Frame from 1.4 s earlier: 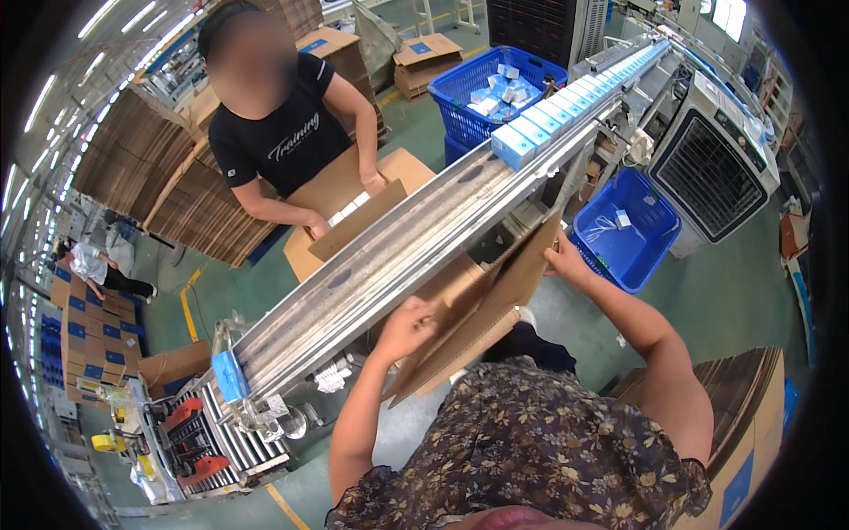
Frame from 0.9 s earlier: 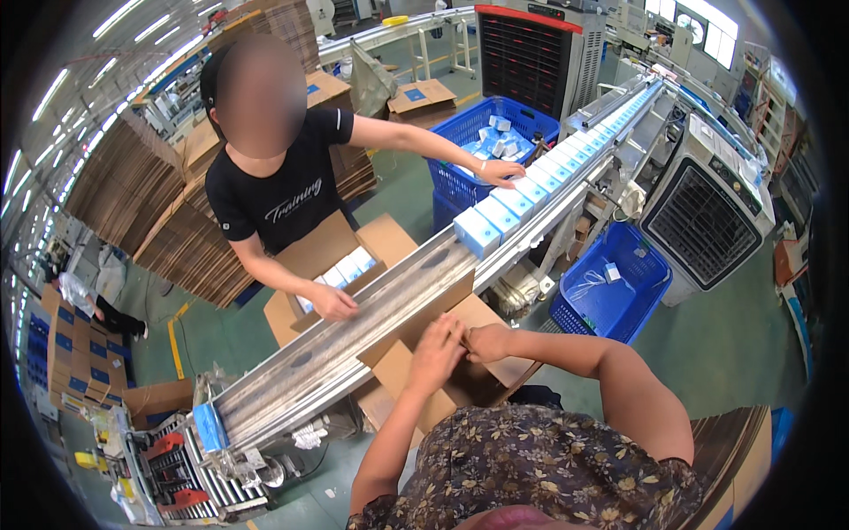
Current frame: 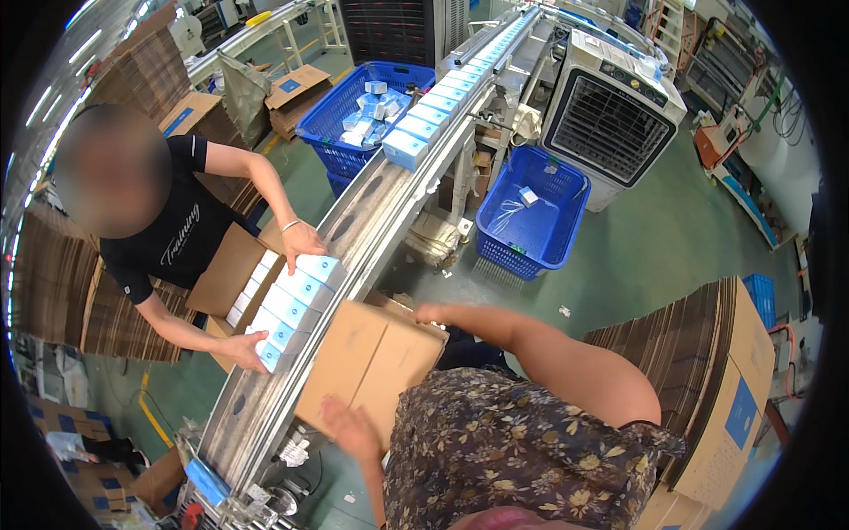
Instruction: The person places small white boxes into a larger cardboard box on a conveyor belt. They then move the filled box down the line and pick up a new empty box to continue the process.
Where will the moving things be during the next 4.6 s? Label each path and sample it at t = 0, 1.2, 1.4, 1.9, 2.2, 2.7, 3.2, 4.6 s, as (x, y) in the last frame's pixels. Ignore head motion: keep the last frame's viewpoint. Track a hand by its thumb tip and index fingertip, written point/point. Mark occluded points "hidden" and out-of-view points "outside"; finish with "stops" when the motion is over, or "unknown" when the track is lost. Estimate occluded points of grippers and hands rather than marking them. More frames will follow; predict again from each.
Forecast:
brown cardboard box: (371, 371) (376, 360) (372, 361) (378, 351) stops
left hand: (356, 412)/(331, 403) (338, 429)/(328, 435) (343, 423)/(325, 435) (365, 412)/(331, 411) (368, 412)/(333, 413) (373, 414)/(342, 422) stops
right hand: (400, 318)/(406, 323) (441, 301)/(430, 281) (435, 310)/(432, 289) (438, 323)/(437, 286) stops

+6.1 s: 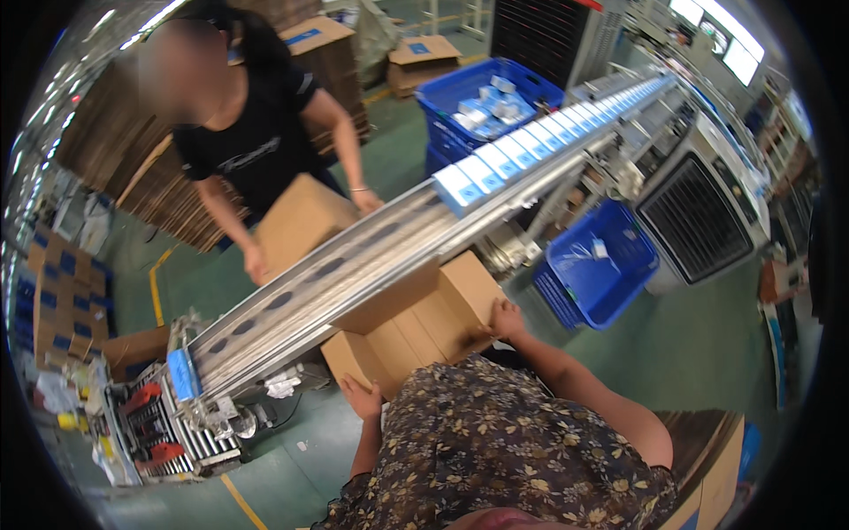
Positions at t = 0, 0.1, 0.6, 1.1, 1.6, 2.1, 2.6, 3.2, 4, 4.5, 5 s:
row of small white-and-blue boxes: (494, 164) (494, 164) (475, 187) (459, 194) (391, 231) (418, 343) (438, 352) stops
row of small white-and-blue boxes: hidden hidden (550, 135) (550, 135) (550, 135) (550, 135) (550, 135) (451, 199) (381, 336) (404, 322) (421, 322)
left hand: (376, 382)/(344, 374) (376, 383)/(344, 375) (383, 328)/(376, 324) (455, 223)/(442, 194) (366, 249)/(334, 260) (391, 375)/(349, 361) (410, 392)/(408, 392) (379, 255)/(371, 252) (366, 381)/(306, 373) (419, 375)/(406, 351) (409, 349)/(404, 330)
right hand: (481, 328)/(499, 301) (485, 319)/(499, 303) (513, 174)/(521, 165) (494, 178)/(509, 157) (423, 208)/(441, 184) (469, 319)/(481, 291) (492, 312)/(492, 301) (480, 175)/(504, 151) (467, 313)/(494, 270) (445, 343)/(446, 325) (438, 337)/(433, 330)

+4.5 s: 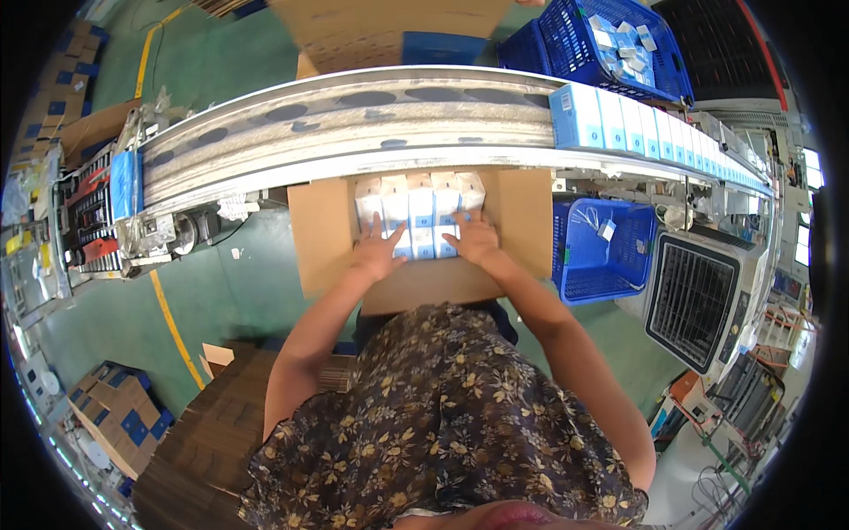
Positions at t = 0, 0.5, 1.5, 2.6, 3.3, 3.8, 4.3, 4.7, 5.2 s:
row of small white-and-blue boxes: (421, 199) (434, 202) (465, 203) (465, 203) (465, 203) hidden hidden hidden hidden
row of small white-and-blue boxes: (610, 122) (610, 122) (538, 96) (426, 238) (434, 245) stops
row of small white-and-blue boxes: hidden hidden (731, 195) (731, 195) (591, 123) (579, 273) (433, 200) stops
row of small white-and-blue boxes: hidden hidden hidden hidden (682, 160) (682, 160) (682, 160) (682, 160) (599, 118)
left hand: (403, 259)/(402, 225) (401, 216)/(405, 191) (466, 105)/(402, 76) (372, 267)/(369, 258) (506, 113)/(457, 97) (425, 251)/(314, 201) (415, 251)/(404, 211) (397, 234)/(392, 206) (508, 121)/(484, 101)
right hand: (446, 239)/(456, 218) (443, 228)/(440, 215) (580, 120)/(608, 100) (588, 202)/(593, 192) (586, 113)/(607, 105) (598, 230)/(640, 218) (457, 233)/(461, 200) (492, 219)/(484, 204) (613, 116)/(633, 112)

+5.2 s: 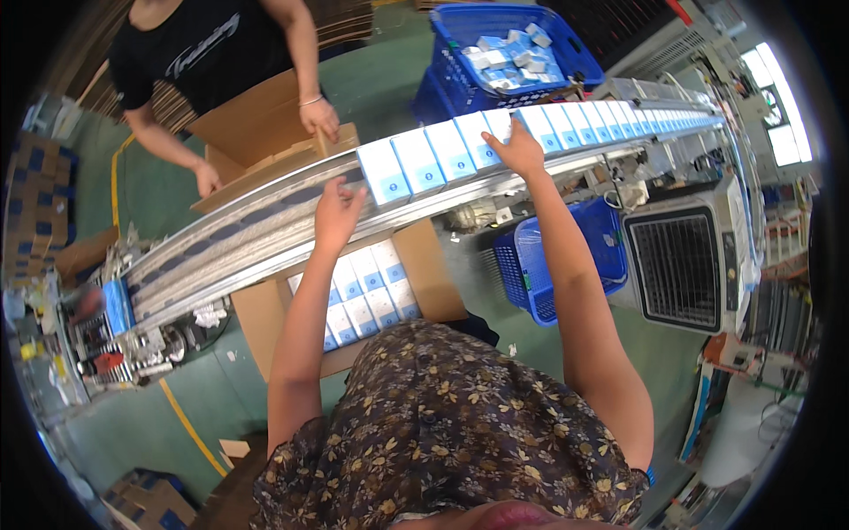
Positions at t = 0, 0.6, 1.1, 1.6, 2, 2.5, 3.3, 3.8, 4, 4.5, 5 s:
brown cardboard box: (352, 298) (352, 298) (352, 298) (352, 298) (352, 298) (352, 298) (341, 311) (326, 307) (299, 325) (248, 370) (134, 439)
row of small white-and-blue boxes: (438, 155) (282, 308) (364, 317) (371, 318) (371, 318) (371, 318) (371, 318) hidden hidden hidden hidden
row of small white-and-blue boxes: (564, 125) (564, 125) (564, 125) (487, 141) (378, 167) (339, 279) (346, 279) hidden hidden hidden hidden
left hand: (366, 194)/(346, 183) (260, 326)/(199, 306) (321, 352)/(311, 351) (383, 235)/(382, 228) (345, 188)/(306, 195) (298, 323)/(251, 309) (274, 336)/(278, 334) (317, 308)/(296, 285) (300, 334)/(275, 325) (238, 379)/(251, 378) (150, 444)/(160, 451)
right hand: (483, 137)/(510, 121) (397, 271)/(439, 214) (467, 263)/(471, 250) (532, 127)/(559, 119) (426, 156)/(457, 134) (400, 287)/(439, 248) (439, 308)/(447, 274) (384, 288)/(410, 256) (365, 318)/(372, 286) (301, 300)/(312, 302) (168, 369)/(177, 375)

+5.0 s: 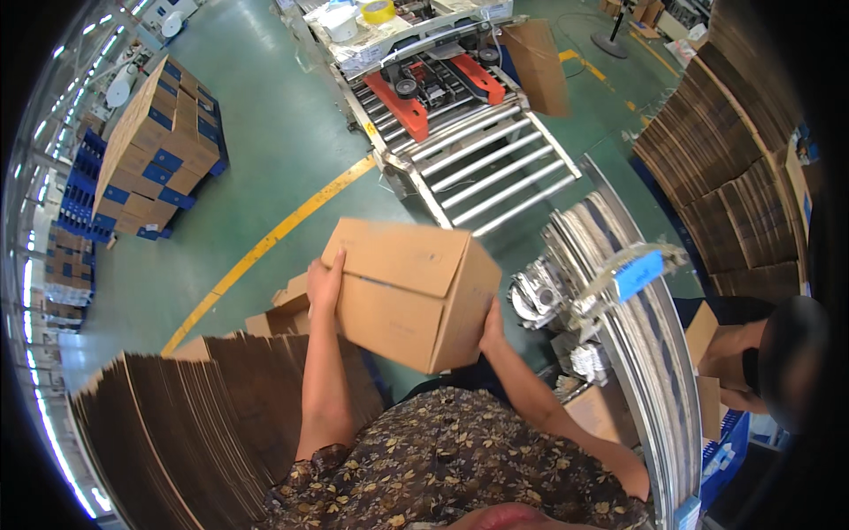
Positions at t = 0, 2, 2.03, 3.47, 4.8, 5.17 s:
brown cardboard box: (409, 291) outside outside hidden hidden hidden
left hand: (345, 251)/(331, 258) outside outside unknown
right hand: (497, 293)/(477, 293) (448, 391)/(451, 378) (452, 392)/(455, 378) (558, 522)/(580, 520) outside/(649, 526) (604, 525)/(624, 509)

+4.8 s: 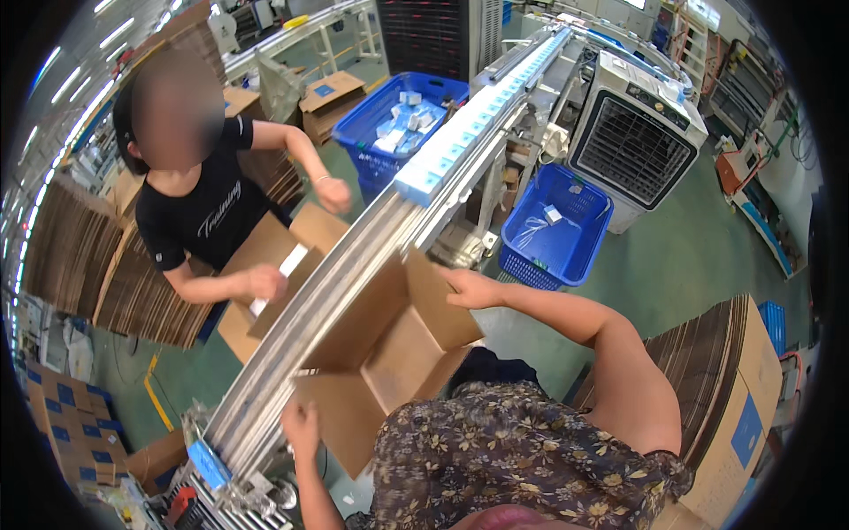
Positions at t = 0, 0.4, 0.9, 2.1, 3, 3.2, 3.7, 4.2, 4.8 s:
brown cardboard box: (385, 355) (418, 305) (408, 333) (392, 368) (407, 338) (405, 337) (406, 339) (407, 332) (400, 329)
left hand: (326, 398)/(318, 380) (438, 318)/(428, 291) (391, 324)/(368, 313) (369, 416)/(359, 408) (389, 395)/(362, 395) (391, 401)/(361, 402) (400, 404)/(371, 411) (391, 404)/(368, 413) (385, 399)/(361, 408)
right hand: (445, 291)/(438, 255) (451, 340)/(431, 310) (434, 291)/(438, 269) (441, 325)/(423, 309) (467, 318)/(470, 285) (467, 317)/(470, 284) (467, 316)/(470, 282) (465, 321)/(469, 287) (461, 320)/(463, 288)

